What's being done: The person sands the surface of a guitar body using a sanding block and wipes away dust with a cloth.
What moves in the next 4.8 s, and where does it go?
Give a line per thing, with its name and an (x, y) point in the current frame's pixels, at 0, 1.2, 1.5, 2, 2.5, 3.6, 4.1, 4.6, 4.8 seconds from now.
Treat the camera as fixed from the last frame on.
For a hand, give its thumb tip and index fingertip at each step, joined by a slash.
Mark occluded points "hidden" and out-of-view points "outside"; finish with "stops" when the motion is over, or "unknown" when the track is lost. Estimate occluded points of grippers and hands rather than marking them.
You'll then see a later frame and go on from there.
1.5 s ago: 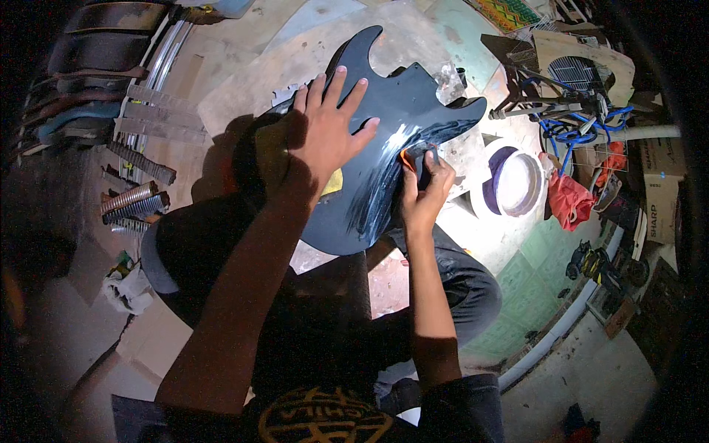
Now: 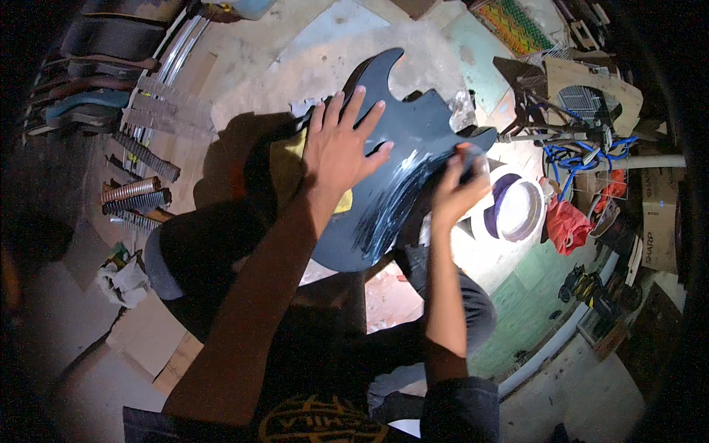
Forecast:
sanding block with orange sandpaper: (468, 162) (453, 197) (442, 226) (465, 194) (469, 187) (450, 174) (446, 182) (473, 175) (489, 162)
right hand: (451, 162)/(472, 158) (458, 198)/(464, 182) (473, 224)/(445, 198) (476, 187)/(474, 178) (483, 182)/(478, 174) (451, 167)/(465, 161) (455, 172)/(464, 173) (464, 172)/(480, 166) (470, 166)/(488, 164)

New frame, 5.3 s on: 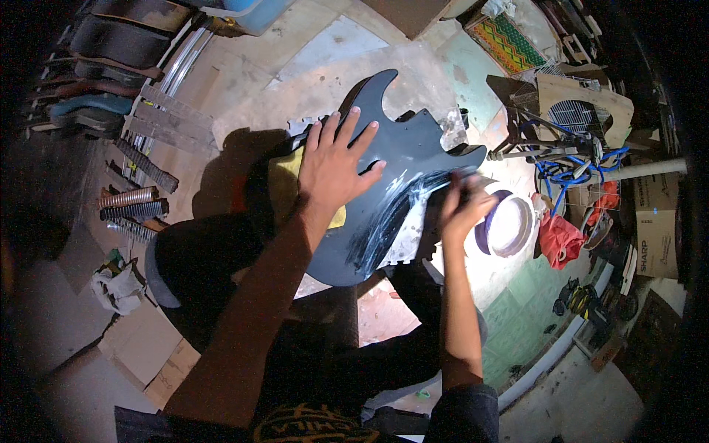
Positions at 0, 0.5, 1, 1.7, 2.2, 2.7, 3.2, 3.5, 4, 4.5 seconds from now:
sanding block with orange sandpaper: (465, 186) (440, 192) (465, 179) (437, 182) (458, 173) (411, 198) (399, 215) (398, 215) (386, 251) (376, 272)
right hand: (461, 187)/(472, 179) (441, 191)/(455, 178) (460, 177)/(475, 174) (450, 174)/(460, 178) (445, 181)/(458, 168) (407, 198)/(418, 185) (387, 231)/(398, 218) (387, 229)/(400, 214) (383, 252)/(396, 237) (371, 270)/(390, 257)

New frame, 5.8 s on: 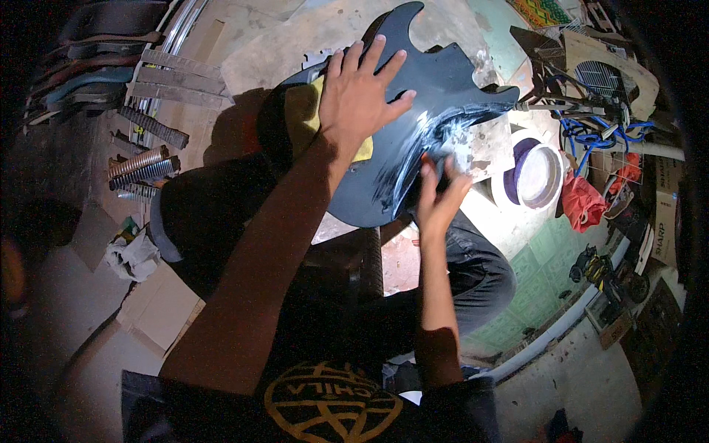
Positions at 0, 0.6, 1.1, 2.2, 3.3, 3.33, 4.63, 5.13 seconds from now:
dark grey guitar body: (382, 120) (384, 119) (381, 119) (383, 119) (384, 119) (383, 118) (381, 105) (381, 105)
sanding block with orange sandpaper: (436, 167) (426, 182) (443, 155) (432, 152) (435, 143) (428, 155) (522, 225) (525, 227)
yellow cloth: (307, 120) (307, 120) (307, 120) (307, 120) (307, 120) (307, 120) (352, 125) (403, 186)
left hand: (407, 92)/(400, 53) (409, 92)/(403, 51) (408, 94)/(401, 53) (407, 93)/(400, 53) (408, 92)/(402, 52) (408, 93)/(401, 53) (360, 119)/(333, 67) (383, 212)/(385, 194)
right hand: (424, 179)/(443, 169) (425, 181)/(443, 171) (427, 168)/(442, 160) (421, 166)/(438, 155) (422, 157)/(439, 142) (420, 159)/(437, 144) (543, 234)/(538, 206) (547, 232)/(543, 209)

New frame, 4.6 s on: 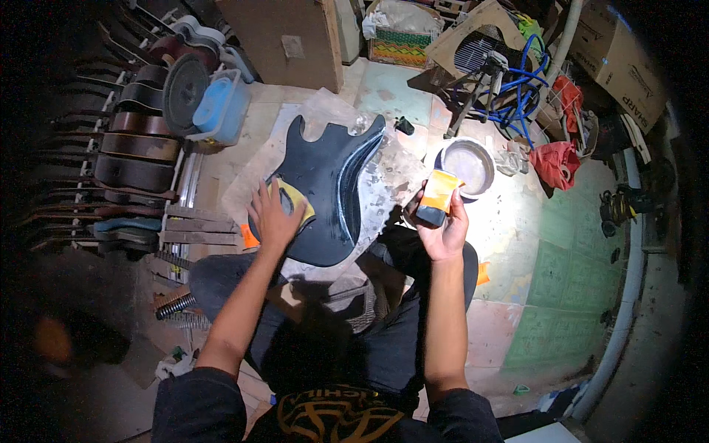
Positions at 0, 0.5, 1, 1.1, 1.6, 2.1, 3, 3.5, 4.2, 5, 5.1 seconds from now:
dark grey guitar body: (318, 194) (318, 194) (318, 194) (318, 194) (318, 194) (318, 194) (318, 194) (320, 188) (331, 184) (321, 193) (324, 193)
sanding block with orange sandpaper: (438, 198) (436, 196) (433, 197) (434, 197) (430, 200) (429, 202) (430, 206) (371, 209) (339, 228) (337, 233) (329, 242)
yellow cloth: (292, 205) (341, 229) (340, 219) (340, 211) (338, 166) (351, 145) (368, 127) (369, 113) (332, 93) (266, 198) (275, 199)
left hand: (304, 203)/(276, 180) (350, 261)/(344, 246) (358, 242)/(360, 214) (360, 232)/(360, 204) (357, 185)/(359, 157) (367, 166)/(371, 139) (380, 142)/(378, 115) (374, 127)/(367, 106) (330, 101)/(327, 88) (272, 196)/(251, 182) (280, 197)/(260, 182)
right hand: (459, 190)/(439, 176) (456, 185)/(439, 174) (451, 185)/(438, 175) (452, 186)/(437, 177) (448, 188)/(432, 180) (450, 189)/(430, 183) (449, 196)/(433, 185) (361, 213)/(367, 204) (334, 224)/(339, 219) (330, 236)/(342, 223) (323, 246)/(333, 231)

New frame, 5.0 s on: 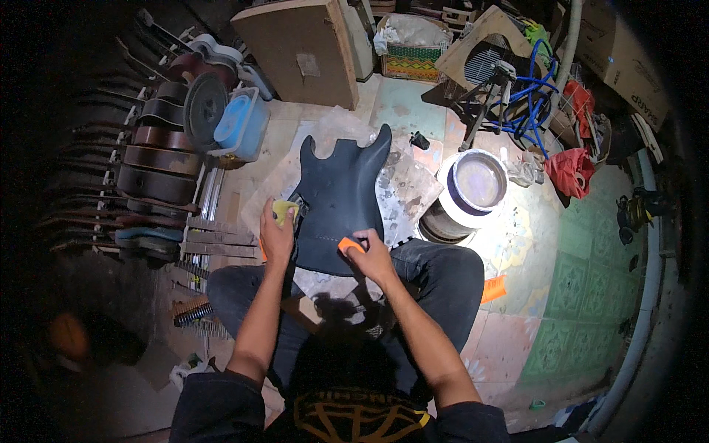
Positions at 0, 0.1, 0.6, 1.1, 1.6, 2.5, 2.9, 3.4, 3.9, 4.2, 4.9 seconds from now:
sanding block with orange sandpaper: (352, 246) (345, 254) (398, 213) (396, 219) (410, 212) (409, 216) (422, 212) (455, 211) (450, 210) (450, 208) (396, 279)
yellow cloth: (284, 212) (293, 212) (291, 224) stops
left hand: (290, 209)/(270, 196) (298, 211)/(279, 197) (360, 280)/(358, 247) (402, 162)/(399, 132) (375, 284)/(382, 263) (374, 223)/(374, 195) (361, 279)/(369, 256) (384, 188)/(384, 163) (405, 166)/(410, 146) (375, 233)/(378, 210) (371, 275)/(375, 257)
right hand: (346, 249)/(358, 236) (339, 258)/(350, 244) (390, 216)/(406, 203) (387, 221)/(407, 208) (406, 212)/(420, 198) (402, 217)/(418, 203) (415, 210)/(428, 198) (451, 205)/(458, 195) (446, 207)/(453, 196) (450, 199)/(453, 191) (402, 266)/(393, 264)

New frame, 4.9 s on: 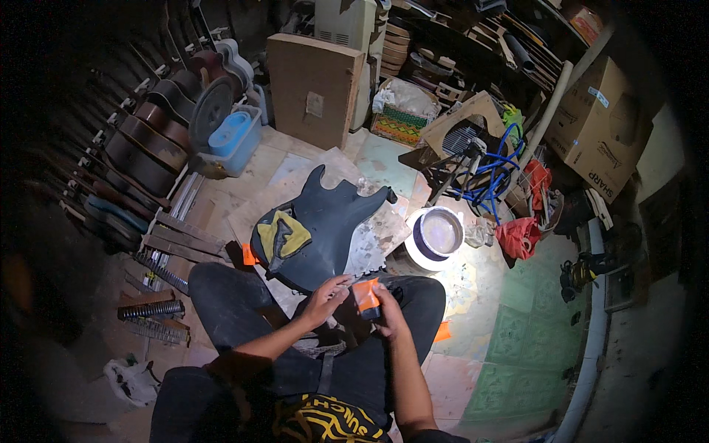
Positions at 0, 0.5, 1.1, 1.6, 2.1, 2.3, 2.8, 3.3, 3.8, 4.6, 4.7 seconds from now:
dark grey guitar body: (318, 229) (318, 229) (318, 229) (318, 229) (318, 229) (318, 229) (318, 229) (318, 229) (317, 230) (309, 249) (307, 248)
sanding block with orange sandpaper: (367, 298) (358, 297) (358, 302) (370, 291) (366, 290) (361, 291) (363, 292) (359, 295) (402, 183) (390, 273) (391, 270)
left hand: (346, 291)/(349, 278) (357, 288)/(356, 283) (359, 289)/(361, 280) (356, 288)/(355, 272) (352, 285)/(349, 280) (347, 284)/(347, 279) (346, 285)/(348, 275) (337, 278)/(335, 264) (284, 238)/(274, 220) (297, 222)/(289, 204) (298, 222)/(290, 205)
right hand: (374, 286)/(365, 286) (363, 283)/(354, 283) (362, 286)/(353, 284) (380, 277)/(362, 278) (381, 273)/(357, 278) (378, 273)/(357, 278) (373, 279)/(356, 283) (371, 281)/(351, 279) (401, 174)/(400, 177) (387, 267)/(395, 268) (386, 266)/(395, 267)

